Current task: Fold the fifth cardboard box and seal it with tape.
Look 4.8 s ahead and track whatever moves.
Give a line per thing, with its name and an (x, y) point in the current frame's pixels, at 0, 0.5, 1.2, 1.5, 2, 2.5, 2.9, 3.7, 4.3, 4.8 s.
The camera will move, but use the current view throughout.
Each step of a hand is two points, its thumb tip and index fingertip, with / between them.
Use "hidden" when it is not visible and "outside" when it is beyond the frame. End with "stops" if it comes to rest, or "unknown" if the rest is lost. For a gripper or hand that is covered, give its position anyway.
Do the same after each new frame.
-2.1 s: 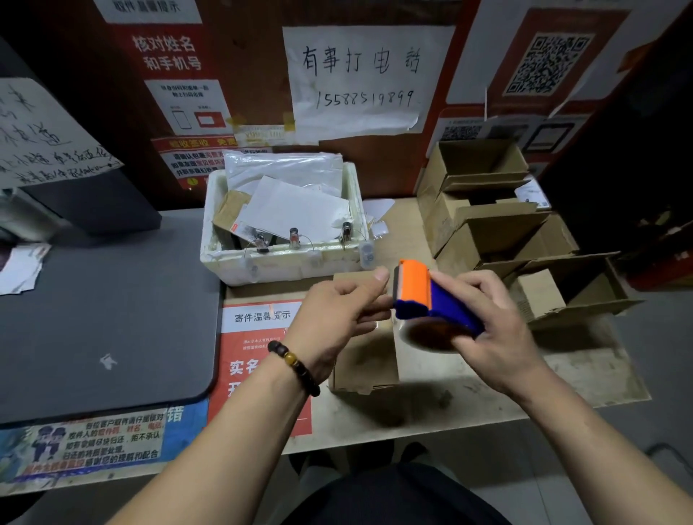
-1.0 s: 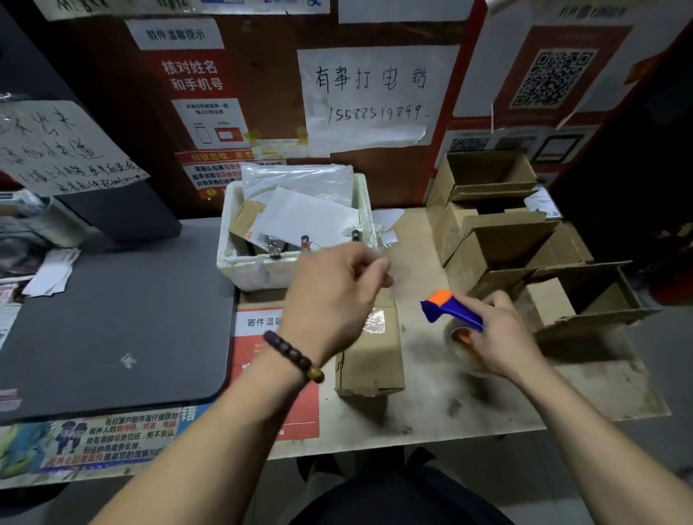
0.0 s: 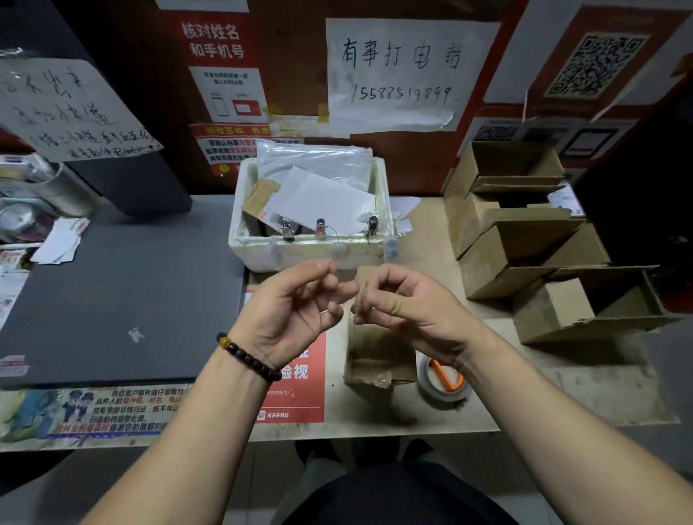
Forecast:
small brown cardboard box: (380, 338) (380, 338) (380, 338) (367, 325) (372, 322) (375, 321) (381, 326) (382, 330) (380, 333) (376, 314)
left hand: (330, 266)/(337, 270) (345, 286)/(351, 290) (333, 308)/(332, 324) (329, 312)/(327, 327) (339, 318)/(336, 330) (359, 318)/(343, 339) (361, 322)/(346, 341) (361, 315)/(347, 336) (367, 316)/(343, 338) (355, 312)/(339, 328)
right hand: (366, 298)/(367, 296) (359, 306)/(355, 302) (367, 319)/(377, 303) (370, 319)/(374, 287) (370, 324)/(372, 290) (371, 324)/(375, 290) (382, 319)/(410, 299) (381, 347)/(383, 321) (379, 313)/(387, 335) (386, 298)/(389, 320)

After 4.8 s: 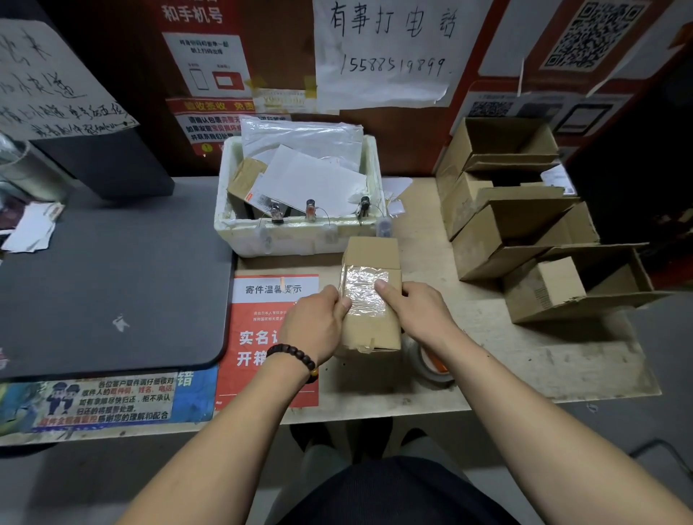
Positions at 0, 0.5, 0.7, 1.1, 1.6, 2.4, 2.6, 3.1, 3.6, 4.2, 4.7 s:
blue and orange tape dispenser: (432, 364) (434, 344) (433, 343) (454, 287) (434, 278) (440, 293) (464, 298) (459, 295) (426, 341) stops
left hand: (348, 294)/(332, 311) (348, 291)/(326, 321) (338, 283)/(319, 320) (383, 250)/(389, 274) (372, 244)/(374, 275) (340, 243)/(351, 266) (325, 233)/(340, 261) (433, 262)/(428, 279) (343, 231)/(359, 246) (329, 263)/(343, 276) (324, 301)/(322, 314)
right hand: (380, 280)/(382, 302) (446, 352)/(457, 343) (438, 345)/(456, 333) (455, 317)/(449, 249) (430, 298)/(422, 245) (448, 311)/(424, 269) (467, 317)/(459, 267) (452, 300)/(436, 256) (430, 341)/(426, 323) (369, 290)/(375, 291) (363, 301)/(372, 277)

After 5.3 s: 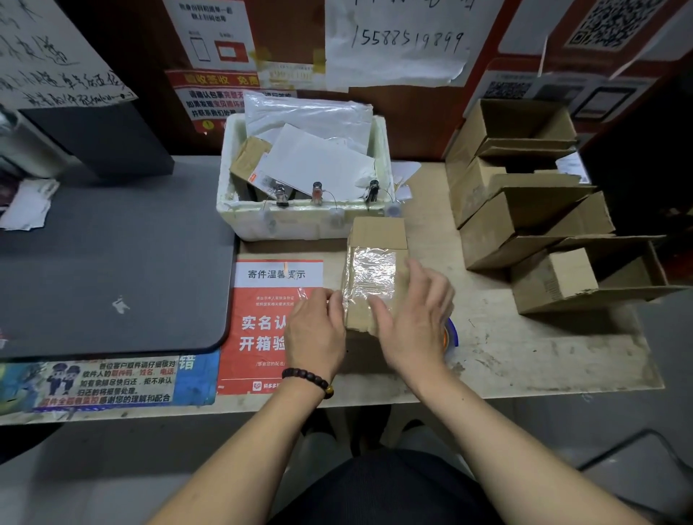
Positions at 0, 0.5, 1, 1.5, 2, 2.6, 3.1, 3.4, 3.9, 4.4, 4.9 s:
small brown cardboard box: (376, 276) (374, 277) (371, 275) (367, 276) (349, 269) (357, 278) (353, 276) (351, 278) (367, 257) (386, 241) (552, 263)
left hand: (335, 293)/(335, 302) (339, 286)/(331, 314) (359, 282)/(338, 313) (346, 297)/(337, 322) (317, 280)/(315, 270) (333, 290)/(313, 249) (329, 282)/(310, 249) (324, 286)/(305, 255) (309, 297)/(311, 276) (330, 282)/(329, 281) (464, 262)/(475, 253)
right hand: (374, 298)/(408, 263) (378, 293)/(393, 265) (373, 292)/(389, 262) (356, 304)/(384, 265) (399, 294)/(389, 271) (403, 261)/(418, 278) (380, 277)/(389, 277) (384, 299)/(407, 291) (407, 287)/(408, 297) (436, 277)/(428, 288) (545, 322)/(546, 338)

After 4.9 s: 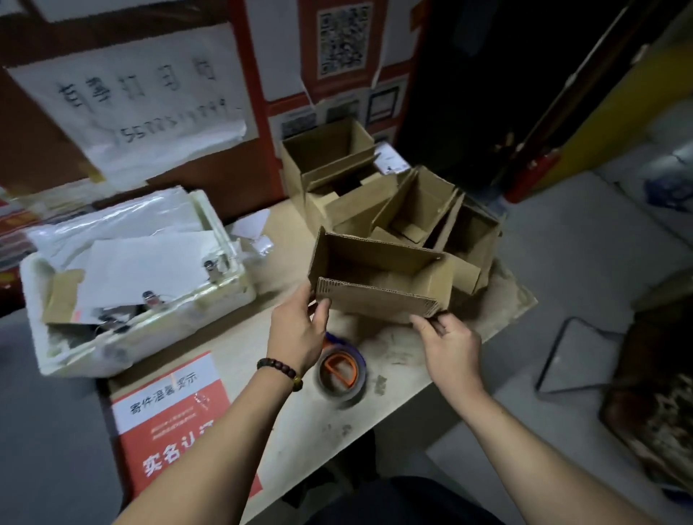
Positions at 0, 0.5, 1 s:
left hand: (322, 302)/(328, 289) (339, 282)/(336, 268) (332, 286)/(316, 264)
right hand: (414, 318)/(422, 332) (403, 320)/(409, 322) (400, 314)/(407, 309)

